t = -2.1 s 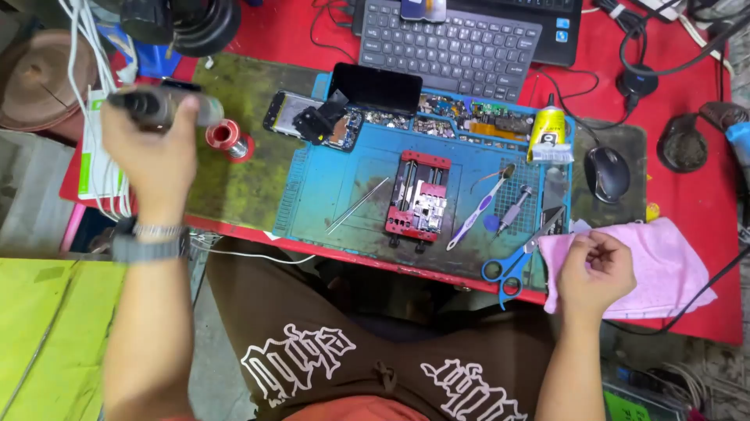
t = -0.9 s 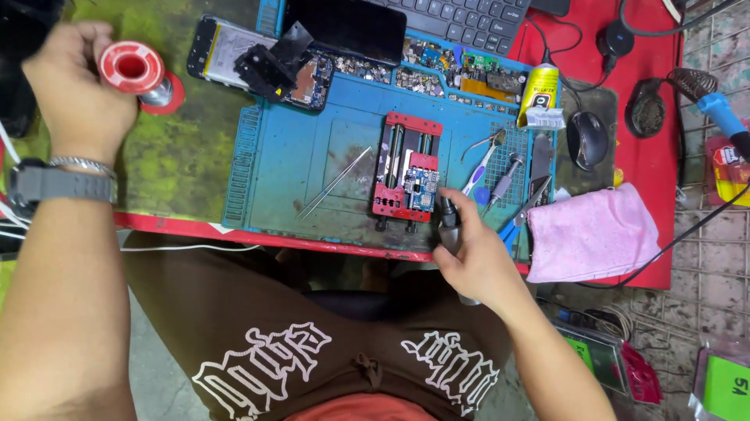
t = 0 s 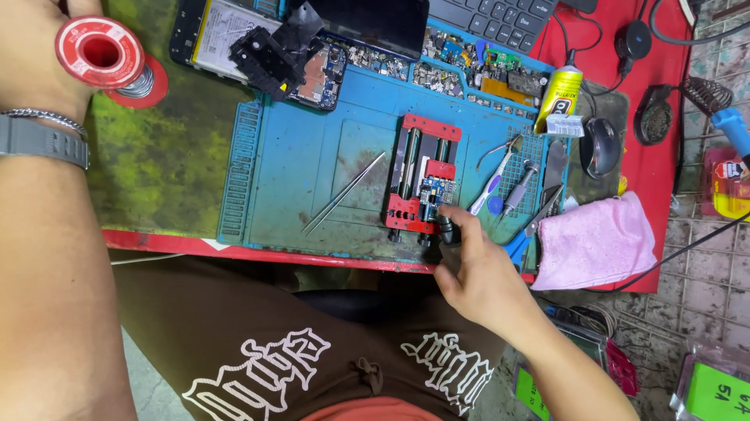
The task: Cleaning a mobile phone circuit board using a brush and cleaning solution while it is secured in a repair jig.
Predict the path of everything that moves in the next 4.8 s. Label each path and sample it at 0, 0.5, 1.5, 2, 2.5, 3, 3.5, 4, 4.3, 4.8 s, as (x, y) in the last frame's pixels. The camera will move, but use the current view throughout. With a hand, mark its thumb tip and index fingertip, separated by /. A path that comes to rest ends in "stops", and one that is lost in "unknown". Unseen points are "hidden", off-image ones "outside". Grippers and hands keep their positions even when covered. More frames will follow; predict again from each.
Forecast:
small clear spray bottle: (455, 257) (459, 245) (516, 298) (473, 354) (488, 329) (474, 306) (498, 286) stops
black spray cap with dip tube: (449, 228) (455, 216) (531, 260) (464, 332) (485, 315) (485, 292) (421, 180) (414, 174) (418, 175) (423, 178)
left hand: outside/(80, 32) (82, 3)/(56, 39) outside (475, 373)/(490, 323) (513, 372)/(505, 286) (486, 312)/(487, 258) (427, 199)/(403, 146) (415, 187)/(402, 155) (419, 188)/(408, 160) (420, 189)/(415, 167)
right hand: (446, 271)/(442, 212) (449, 255)/(452, 196) (488, 287)/(550, 230) (440, 358)/(471, 254) (445, 313)/(530, 263) (450, 311)/(517, 241) (480, 289)/(540, 230) stops

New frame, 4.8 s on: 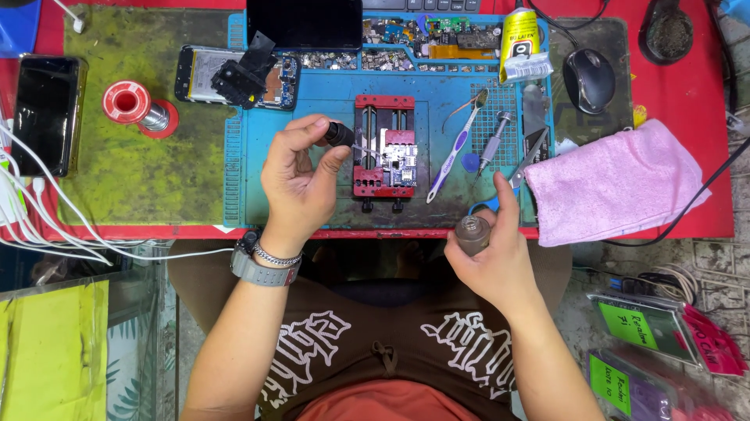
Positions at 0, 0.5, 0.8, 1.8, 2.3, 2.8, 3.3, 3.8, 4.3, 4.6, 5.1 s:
small clear spray bottle: (472, 235) (470, 235) (470, 236) (463, 234) (448, 239) (438, 236) (440, 235) stops
black spray cap with dip tube: (339, 134) (337, 134) (337, 131) (354, 150) (381, 189) (433, 221) (433, 217) (437, 220) (434, 220) (443, 216) (423, 186)
left hand: (342, 145)/(325, 125) (342, 145)/(324, 124) (342, 141)/(320, 117) (355, 168)/(330, 133) (381, 205)/(356, 173) (436, 235)/(429, 206) (436, 231)/(429, 203) (440, 235)/(433, 204) (438, 234)/(432, 204) (447, 228)/(441, 200) (436, 206)/(413, 164)
right hand: (453, 241)/(498, 176) (452, 242)/(496, 176) (453, 242)/(496, 178) (446, 239)/(490, 174) (429, 243)/(474, 174) (418, 242)/(465, 169) (417, 239)/(466, 163) (424, 241)/(471, 165) (415, 240)/(466, 167) (424, 235)/(477, 159) (420, 232)/(474, 162)

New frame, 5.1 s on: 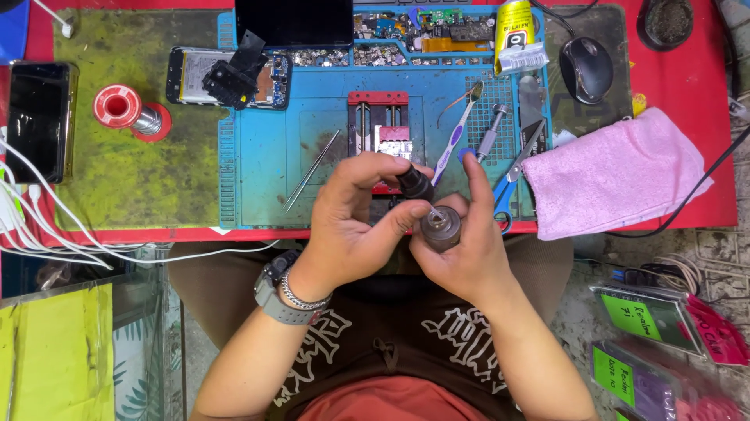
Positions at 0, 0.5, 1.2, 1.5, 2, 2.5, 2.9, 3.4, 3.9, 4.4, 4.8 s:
small clear spray bottle: (439, 229) (456, 222) (457, 224) (457, 225) (457, 225) (457, 224) (459, 224) (458, 225) (443, 236) (439, 244) (437, 246)
black spray cap with dip tube: (415, 184) (322, 130) (337, 146) (338, 146) (338, 146) (341, 146) (349, 141) (354, 143) (351, 179) (432, 231) (431, 233)
left hand: (429, 203)/(404, 161) (336, 148)/(289, 115) (350, 158)/(321, 140) (350, 158)/(322, 142) (349, 159)/(324, 144) (354, 156)/(329, 143) (362, 152)/(337, 140) (364, 153)/(343, 138) (357, 198)/(323, 163) (442, 248)/(422, 222) (437, 245)/(426, 222)
right hand: (416, 228)/(468, 156) (433, 225)/(482, 159) (436, 228)/(484, 164) (436, 228)/(484, 164) (436, 228)/(483, 164) (435, 228)/(482, 165) (439, 227)/(486, 164) (438, 228)/(485, 164) (424, 240)/(466, 170) (422, 248)/(466, 178) (422, 246)/(468, 182)

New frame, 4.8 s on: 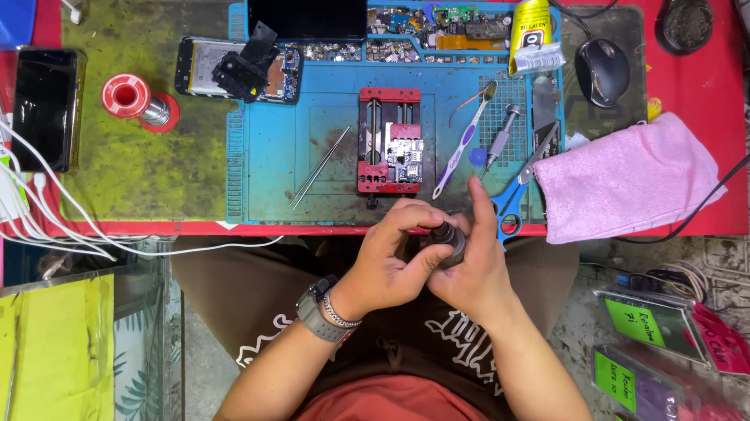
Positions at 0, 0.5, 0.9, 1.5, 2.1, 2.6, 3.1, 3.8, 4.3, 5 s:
small clear spray bottle: (446, 247) (443, 247) (439, 249) (446, 246) (458, 237) stops
black spray cap with dip tube: (443, 234) (437, 236) (435, 237) (423, 209) (332, 113) (350, 116) (357, 125) (329, 115) (330, 126) (351, 131)
left hand: (448, 247)/(439, 222) (440, 246)/(432, 235) (441, 249)/(434, 224) (428, 231)/(404, 193) (341, 128)/(303, 100) (361, 128)/(328, 106) (368, 138)/(337, 116) (341, 128)/(310, 109) (341, 138)/(312, 122) (360, 143)/(335, 131)
right hand: (431, 246)/(481, 183) (430, 252)/(475, 184) (417, 252)/(465, 181) (426, 246)/(474, 180) (438, 238)/(484, 178) stops

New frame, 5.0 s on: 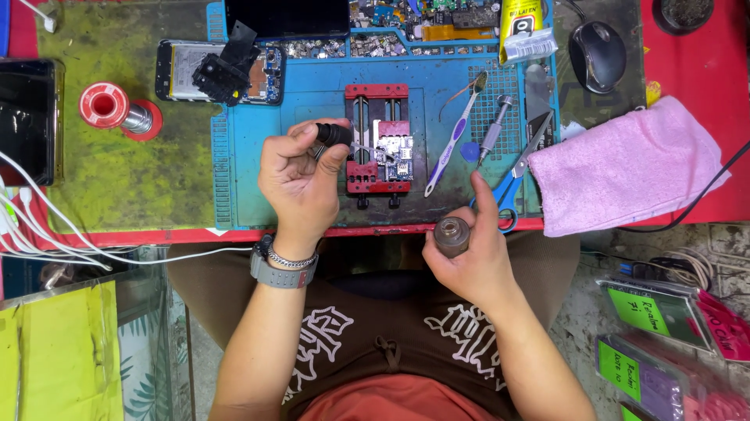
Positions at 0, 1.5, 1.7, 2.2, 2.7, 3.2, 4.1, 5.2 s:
small clear spray bottle: (451, 236) (449, 235) (445, 239) (428, 246) (429, 256) (424, 270) (424, 200) (410, 200)
black spray cap with dip tube: (334, 134) (329, 151) (339, 173) (416, 236) (416, 246) (412, 253) (409, 176) (389, 176)
left hand: (343, 147)/(317, 136) (339, 166)/(304, 148) (348, 194)/(307, 167) (426, 252)/(410, 226) (414, 255)/(399, 195) (412, 271)/(401, 230) (242, 159)/(238, 159) (240, 159)/(238, 160)
right hand: (431, 239)/(476, 174) (429, 237)/(472, 173) (426, 239)/(469, 173) (415, 253)/(459, 180) (404, 256)/(457, 184) (401, 289)/(434, 201) (420, 217)/(408, 161) (410, 220)/(391, 166)

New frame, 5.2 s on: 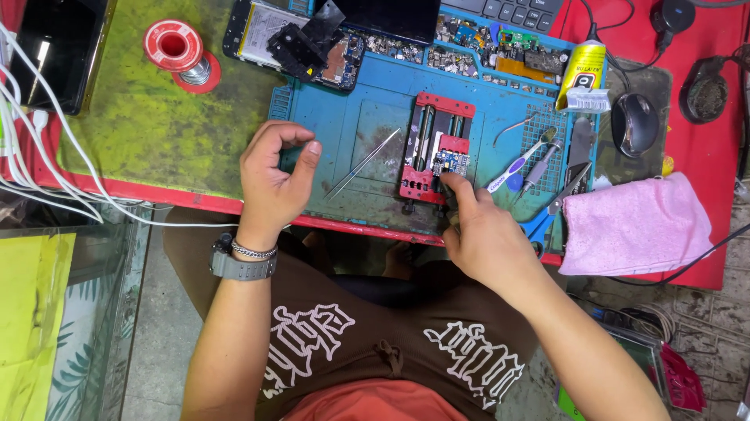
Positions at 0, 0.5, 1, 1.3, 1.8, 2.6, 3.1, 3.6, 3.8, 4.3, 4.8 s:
small clear spray bottle: (457, 214) (462, 205) (425, 246) (381, 248) (204, 106) (197, 98) stops
black spray cap with dip tube: (446, 187) (451, 173) (420, 222) (380, 226) (160, 84) (163, 77) stops
white and purple toothbrush: (517, 166) (517, 166) (517, 166) (517, 166) (526, 173) (488, 233) (473, 235) (455, 234) (453, 227) (452, 237) (468, 229)
left hand: (315, 138)/(311, 138) (313, 138)/(310, 138) (420, 277)/(416, 225) (388, 263)/(373, 220) (206, 114)/(156, 81) (422, 205)/(416, 166) (411, 199)/(421, 167) (415, 194)/(421, 165) (410, 197)/(419, 167) stops
right hand: (454, 233)/(446, 177) (457, 220)/(450, 160) (411, 272)/(455, 184) (368, 281)/(419, 205) (525, 180)/(528, 169) (491, 255)/(489, 229) (472, 258)/(471, 232) (452, 258)/(450, 236) (450, 258)/(454, 224) (453, 260)/(450, 235) (469, 249)/(470, 229)

